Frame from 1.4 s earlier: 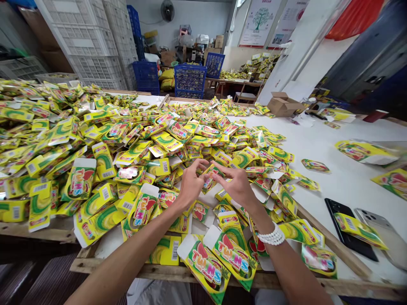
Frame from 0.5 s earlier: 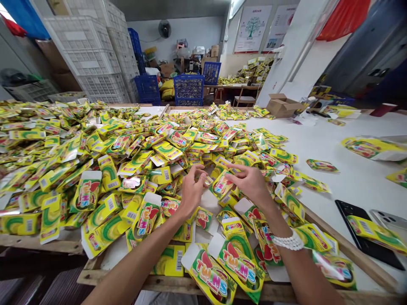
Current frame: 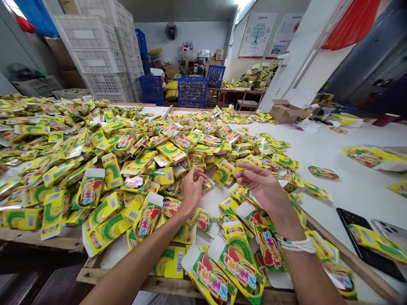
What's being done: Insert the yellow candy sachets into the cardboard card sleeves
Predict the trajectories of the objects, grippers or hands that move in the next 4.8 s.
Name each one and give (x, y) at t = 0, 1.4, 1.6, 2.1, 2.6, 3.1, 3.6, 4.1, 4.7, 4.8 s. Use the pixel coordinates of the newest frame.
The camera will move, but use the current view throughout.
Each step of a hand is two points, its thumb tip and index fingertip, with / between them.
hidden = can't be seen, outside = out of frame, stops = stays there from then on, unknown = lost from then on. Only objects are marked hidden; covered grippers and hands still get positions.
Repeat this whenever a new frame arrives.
yellow-green Twins candy box: hidden (217, 179) (218, 180) (218, 182) (221, 184) (219, 186) (218, 188) (217, 186) (222, 187) (222, 188)
left hand: (203, 178)/(204, 173) (222, 178)/(211, 163) (221, 179)/(213, 164) (224, 181)/(218, 173) (224, 187)/(217, 173) (222, 186)/(214, 173) (222, 185)/(213, 174) (219, 185)/(216, 177) (224, 187)/(221, 182) (225, 188)/(222, 182)
right hand: (242, 171)/(235, 166) (219, 176)/(219, 168) (220, 177)/(217, 171) (221, 177)/(222, 161) (229, 171)/(228, 177) (223, 174)/(223, 172) (225, 181)/(221, 177) (221, 178)/(218, 175) (224, 175)/(222, 173) (224, 177)/(223, 174)

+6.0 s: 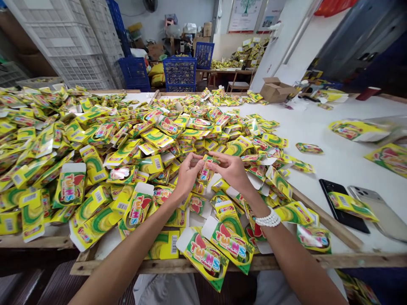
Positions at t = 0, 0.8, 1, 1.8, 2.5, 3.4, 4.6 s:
yellow-green Twins candy box: hidden (198, 187) (200, 183) (215, 164) (212, 165) (212, 169) (208, 170)
left hand: (207, 159)/(203, 162) (194, 194)/(203, 181) unknown
right hand: (208, 164)/(207, 153) (251, 152)/(237, 145) (216, 163)/(212, 159) (210, 157)/(217, 151) (206, 162)/(209, 153) (219, 158)/(217, 161) (211, 161)/(206, 157)

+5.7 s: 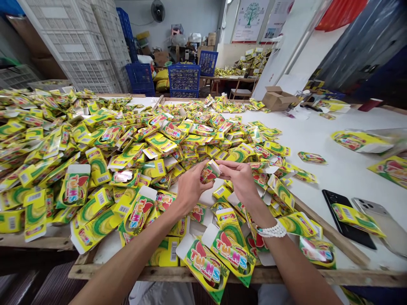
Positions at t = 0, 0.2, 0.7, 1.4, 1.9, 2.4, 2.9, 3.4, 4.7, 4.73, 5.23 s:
yellow-green Twins candy box: (209, 173) (211, 171) (209, 173) (209, 174) (206, 174) (205, 172) (251, 165) hidden hidden hidden hidden
yellow-green Twins candy box: hidden hidden hidden hidden hidden hidden hidden hidden (222, 173) (223, 173) (215, 168)
left hand: (210, 181)/(209, 160) (212, 180)/(209, 159) (214, 180)/(212, 162) (212, 182)/(208, 163) (209, 180)/(204, 163) (206, 179)/(201, 160) (208, 167)/(203, 158) (199, 170)/(201, 166) (222, 176)/(216, 159) (223, 178)/(216, 160) (220, 173)/(209, 157)
right hand: (217, 165)/(215, 161) (219, 164)/(214, 159) (216, 166)/(215, 155) (213, 165)/(212, 163) (209, 171)/(203, 164) (207, 174)/(201, 161) (260, 157)/(252, 143) (248, 155)/(244, 151) (228, 170)/(229, 145) (230, 169)/(229, 146) (225, 160)/(228, 154)

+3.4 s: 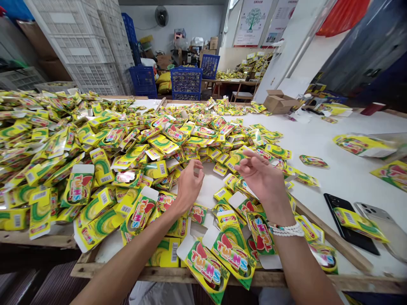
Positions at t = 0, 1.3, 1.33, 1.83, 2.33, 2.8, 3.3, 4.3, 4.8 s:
yellow-green Twins candy box: hidden (223, 175) (224, 175) (216, 170) (217, 173) (216, 177) (218, 183) (211, 183) (209, 182)
left hand: (200, 171)/(203, 167) (224, 178)/(217, 161) (224, 179)/(218, 161) (221, 175)/(210, 159) (224, 179)/(212, 161) (221, 183)/(219, 164) unknown
right hand: (249, 158)/(245, 153) (229, 172)/(231, 148) (231, 171)/(230, 148) (226, 162)/(229, 156) (223, 163)/(221, 160) (223, 163)/(221, 158) (223, 163)/(220, 162) (214, 171)/(212, 169) (210, 171)/(209, 165)

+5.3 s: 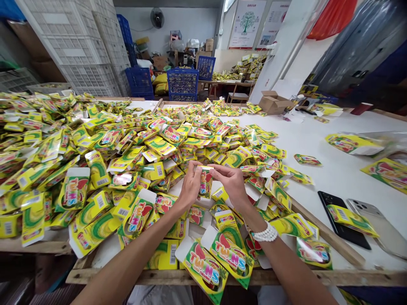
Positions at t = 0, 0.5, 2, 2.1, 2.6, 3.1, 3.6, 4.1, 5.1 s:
yellow-green Twins candy box: (205, 184) (207, 185) (208, 184) (208, 184) (209, 182) (210, 182) (210, 179) (208, 178) (206, 175)
left hand: (200, 167)/(202, 169) (201, 170)/(203, 171) (211, 169)/(204, 171) (211, 169)/(204, 171) (212, 170)/(207, 167) (212, 171)/(211, 166) (218, 187)/(213, 167) (211, 185)/(206, 172) (208, 181)/(204, 166)

